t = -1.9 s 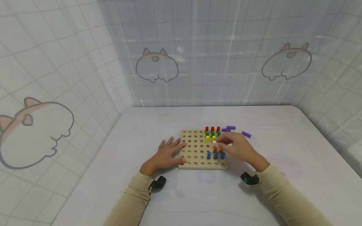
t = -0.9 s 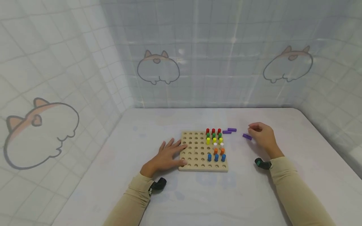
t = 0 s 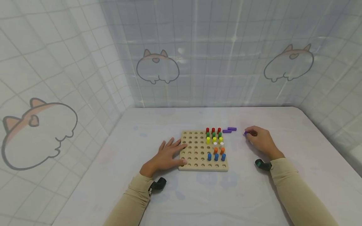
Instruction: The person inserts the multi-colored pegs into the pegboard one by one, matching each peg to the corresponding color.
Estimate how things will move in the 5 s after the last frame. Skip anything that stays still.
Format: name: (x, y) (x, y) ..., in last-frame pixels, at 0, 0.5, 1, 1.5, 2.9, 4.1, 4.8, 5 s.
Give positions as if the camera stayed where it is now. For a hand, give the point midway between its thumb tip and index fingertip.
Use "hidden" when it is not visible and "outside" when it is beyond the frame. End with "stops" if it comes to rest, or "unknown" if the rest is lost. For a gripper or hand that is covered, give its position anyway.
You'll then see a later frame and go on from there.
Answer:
purple peg: (247, 134) (245, 133) (240, 136) (237, 139) (229, 157) (226, 162) stops
right hand: (243, 134) (241, 131) (237, 132) (233, 136) (224, 157) (221, 163) (224, 151) (226, 144)

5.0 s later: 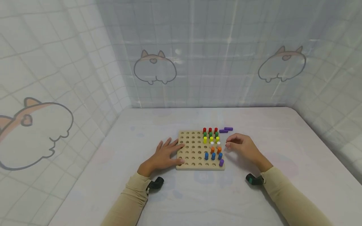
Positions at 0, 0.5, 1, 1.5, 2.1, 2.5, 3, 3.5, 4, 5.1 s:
purple peg: (228, 129) (228, 129) (228, 129) (227, 128) (229, 128) (230, 129) (231, 129) (231, 131) (228, 133) (224, 146)
right hand: (223, 143) (230, 128) (227, 127) (225, 129) (228, 129) (228, 130) (228, 130) (227, 130) (225, 132) (220, 145)

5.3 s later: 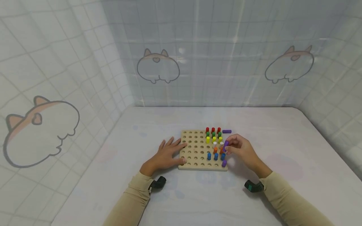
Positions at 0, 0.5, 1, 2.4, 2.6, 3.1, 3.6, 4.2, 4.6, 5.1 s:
purple peg: (226, 146) (224, 151) (220, 156) (217, 163) stops
right hand: (222, 145) (221, 151) (215, 157) (215, 161) (219, 152) (227, 135) (226, 129) (221, 132) (224, 131) (220, 134)

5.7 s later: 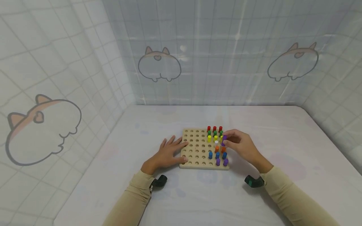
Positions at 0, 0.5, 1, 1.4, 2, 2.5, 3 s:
purple peg: (224, 141) (218, 150) (214, 155) (210, 159) (210, 161) stops
right hand: (219, 140) (213, 149) (208, 156) (205, 161) (204, 164) stops

